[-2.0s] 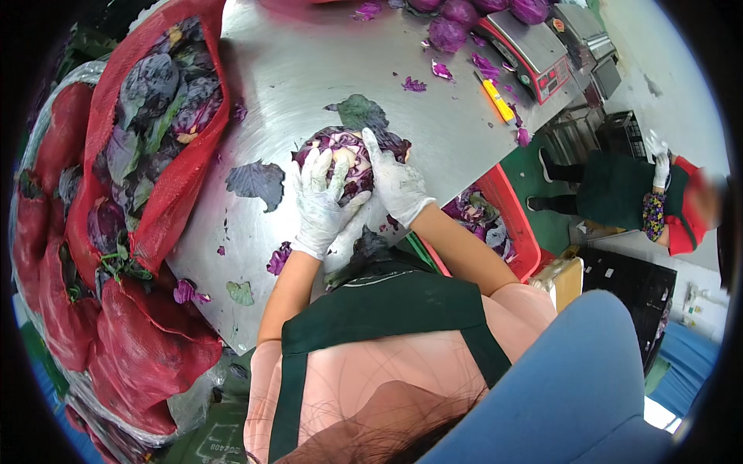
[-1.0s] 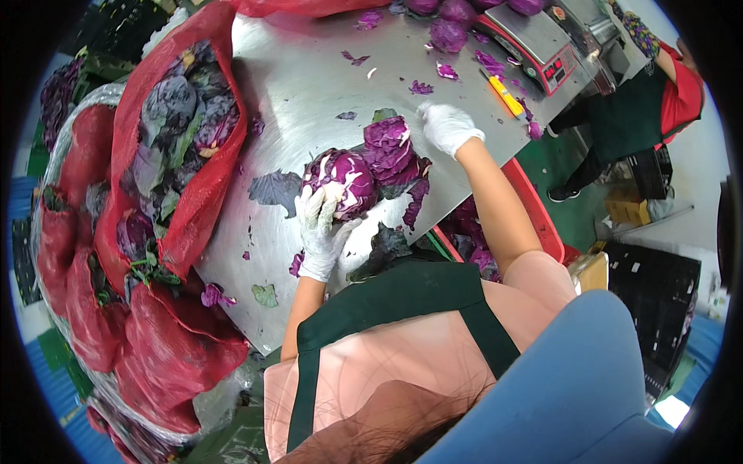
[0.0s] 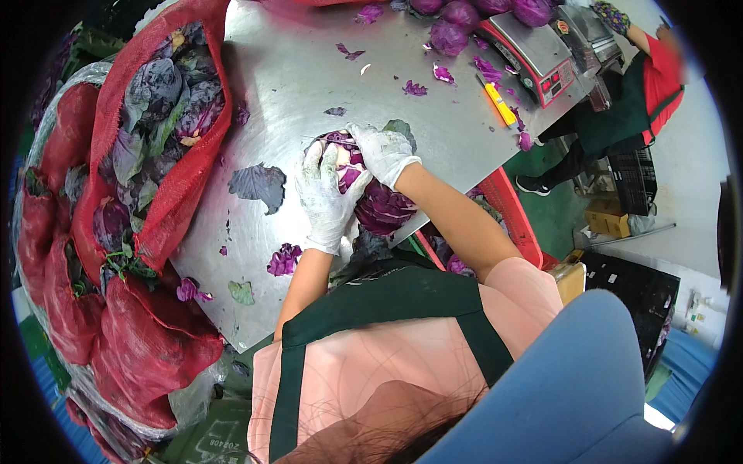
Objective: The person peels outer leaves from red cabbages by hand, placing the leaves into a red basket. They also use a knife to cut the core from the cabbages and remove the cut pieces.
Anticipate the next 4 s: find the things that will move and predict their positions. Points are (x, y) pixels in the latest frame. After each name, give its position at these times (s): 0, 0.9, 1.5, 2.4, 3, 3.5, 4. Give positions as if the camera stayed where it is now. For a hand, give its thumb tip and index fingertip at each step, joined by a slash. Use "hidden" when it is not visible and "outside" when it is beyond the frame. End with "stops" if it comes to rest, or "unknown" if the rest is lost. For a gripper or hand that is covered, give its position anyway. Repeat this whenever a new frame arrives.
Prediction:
red cabbage head: (338, 161) (340, 164) (343, 187) (350, 187) (334, 182) (341, 172) (353, 172)
curved metal knife: hidden hidden (318, 144) (327, 141) (333, 140) (328, 154) hidden
left hand: (364, 176)/(333, 148) (365, 180)/(338, 152) (352, 220)/(345, 180) (374, 213)/(319, 180) (338, 210)/(296, 186) (374, 183)/(305, 166) (376, 206)/(321, 159)
right hand: (358, 141)/(355, 134) (362, 145)/(355, 137) (352, 159)/(329, 144) (376, 125)/(370, 117) (357, 157)/(338, 144) (350, 141)/(338, 137) (371, 114)/(365, 108)

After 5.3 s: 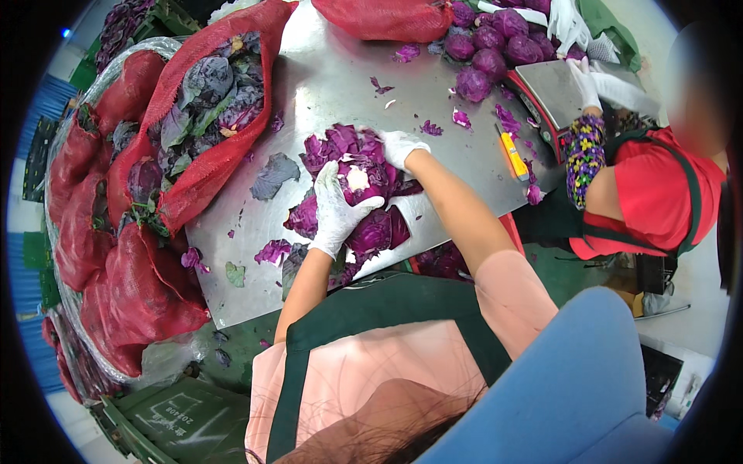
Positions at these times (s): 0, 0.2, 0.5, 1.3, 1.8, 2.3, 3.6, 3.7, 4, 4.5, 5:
red cabbage head: (361, 183) (355, 193) (355, 198) (356, 203) (362, 197) (354, 195) (352, 200) (353, 199) stops
curved metal knife: hidden hidden hidden hidden hidden hidden hidden hidden (361, 170) (402, 160) (376, 162)
left hand: (379, 206)/(333, 166) (370, 219)/(328, 175) (368, 222)/(333, 170) (371, 229)/(329, 179) (375, 222)/(336, 172) (372, 220)/(330, 171) (360, 226)/(331, 174) (360, 225)/(331, 173) (367, 219)/(342, 167) (360, 221)/(331, 171) (358, 222)/(330, 171)
right hand: (381, 141)/(376, 137) (398, 145)/(391, 139) (352, 163)/(340, 144) (384, 166)/(368, 142) (389, 182)/(380, 156) (386, 196)/(366, 166) (387, 169)/(394, 139) (383, 175)/(390, 141) (355, 202)/(370, 165) (390, 190)/(389, 175) (390, 178)/(380, 166)

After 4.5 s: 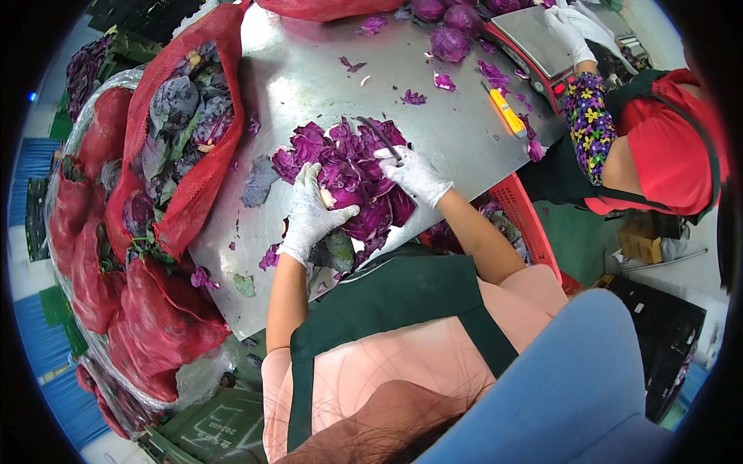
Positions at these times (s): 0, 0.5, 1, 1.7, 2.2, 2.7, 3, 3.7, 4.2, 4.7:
red cabbage head: (339, 186) (337, 187) (319, 210) (312, 233) (307, 239) (317, 204) (326, 184) (326, 162) (324, 155) (339, 173)
curved metal knife: (383, 139) (356, 147) (308, 167) (308, 169) (308, 170) (322, 174) (344, 150) (329, 156) (322, 140) (379, 94)
left hand: (352, 212)/(312, 168) (351, 213)/(311, 168) (337, 221)/(297, 193) (327, 255)/(291, 220) (310, 266)/(282, 226) (294, 217)/(321, 204) (348, 204)/(298, 179) (352, 164)/(320, 143) (350, 153)/(328, 133) (350, 201)/(302, 169)
right hand: (377, 173)/(373, 158) (374, 161)/(361, 151) (313, 188)/(314, 162) (329, 168)/(327, 145) (318, 189)/(319, 191) (333, 210)/(328, 163) (342, 181)/(356, 157) (356, 151)/(323, 130) (336, 138)/(324, 127) (388, 117)/(373, 106)

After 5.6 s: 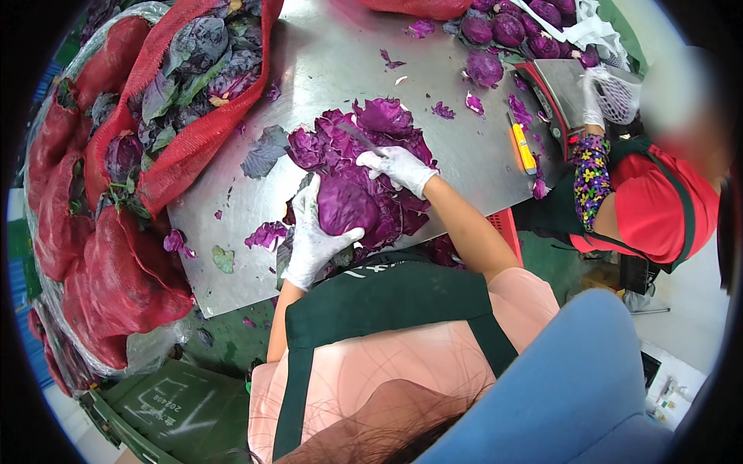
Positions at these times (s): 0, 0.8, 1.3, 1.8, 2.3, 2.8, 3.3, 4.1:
red cabbage head: (347, 204) (324, 200) (335, 205) (342, 196) (350, 167) (353, 159) (346, 183) (349, 207)
curved metal knife: (367, 142) hidden hidden hidden (367, 163) (381, 132) (393, 106) (392, 108)
left hand: (359, 234)/(316, 180) (284, 191)/(320, 170) (367, 228)/(355, 186) (312, 188)/(330, 184) (370, 186)/(317, 149) (375, 179)/(326, 139) (361, 212)/(323, 163) (362, 231)/(336, 186)
right hand: (359, 157)/(362, 167) (342, 221)/(323, 167) (351, 201)/(339, 167) (382, 182)/(380, 156) (384, 172)/(378, 140) (370, 148)/(367, 141) (396, 134)/(395, 115) (373, 129)/(378, 118)

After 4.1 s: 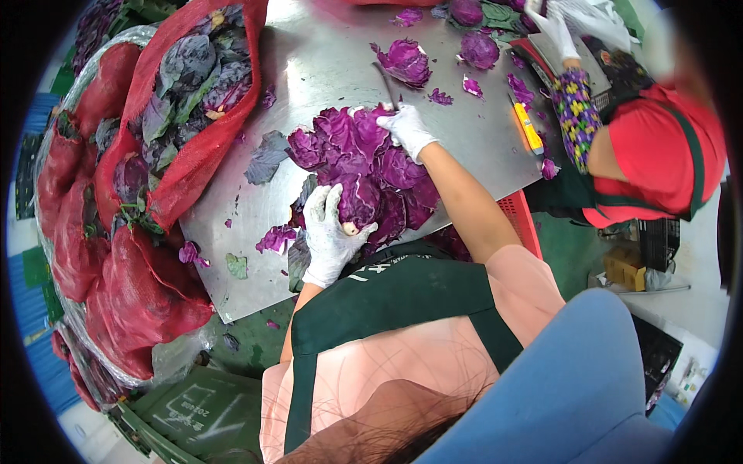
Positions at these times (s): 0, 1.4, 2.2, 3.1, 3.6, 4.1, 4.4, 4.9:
red cabbage head: (354, 203) (334, 202) (340, 199) (346, 205) (317, 205) (329, 208) (335, 209) (320, 183)
curved metal knife: (390, 100) hidden (349, 165) (358, 187) (379, 142) (352, 131) (353, 141) (355, 156)
left hand: (370, 226)/(339, 183) (353, 226)/(309, 182) (357, 227)/(316, 177) (362, 230)/(325, 182) (333, 235)/(289, 180) (287, 228)/(307, 186) (281, 207)/(312, 180) (271, 194)/(314, 166)
right hand: (373, 123)/(377, 111) (349, 214)/(333, 183) (347, 216)/(348, 183) (364, 232)/(371, 217) (375, 187)/(375, 156) (352, 178)/(340, 168) (350, 192)/(364, 186) (369, 194)/(362, 136)

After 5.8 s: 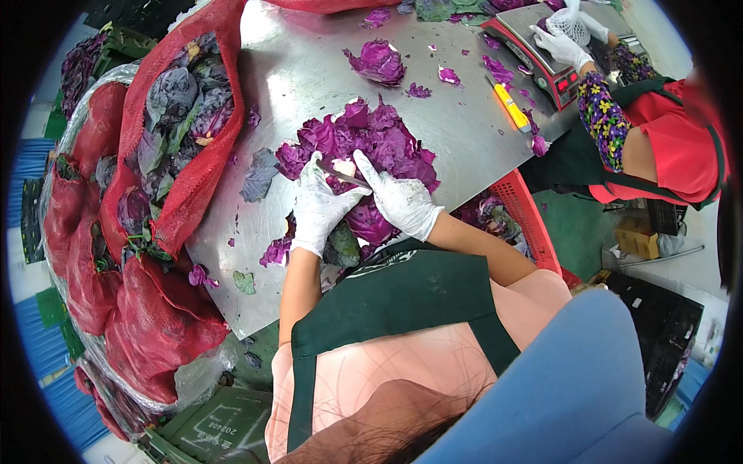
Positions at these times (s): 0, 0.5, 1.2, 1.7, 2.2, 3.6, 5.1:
red cabbage head: (341, 180) (350, 156) (351, 177) (340, 195) (348, 195) (349, 206) (331, 202)
curved metal knife: (348, 177) hidden hidden hidden (335, 151) (346, 164) (389, 132)
left hand: (366, 192)/(317, 158) (376, 173)/(320, 144) (368, 189)/(321, 154) (362, 212)/(309, 182) (370, 219)/(317, 182) (373, 228)/(325, 195) (354, 214)/(305, 193)
right hand: (379, 194)/(363, 153) (378, 150)/(375, 124) (371, 181)/(370, 149) (380, 158)/(370, 133) (347, 191)/(345, 161) (352, 192)/(350, 169) (394, 174)/(375, 161)

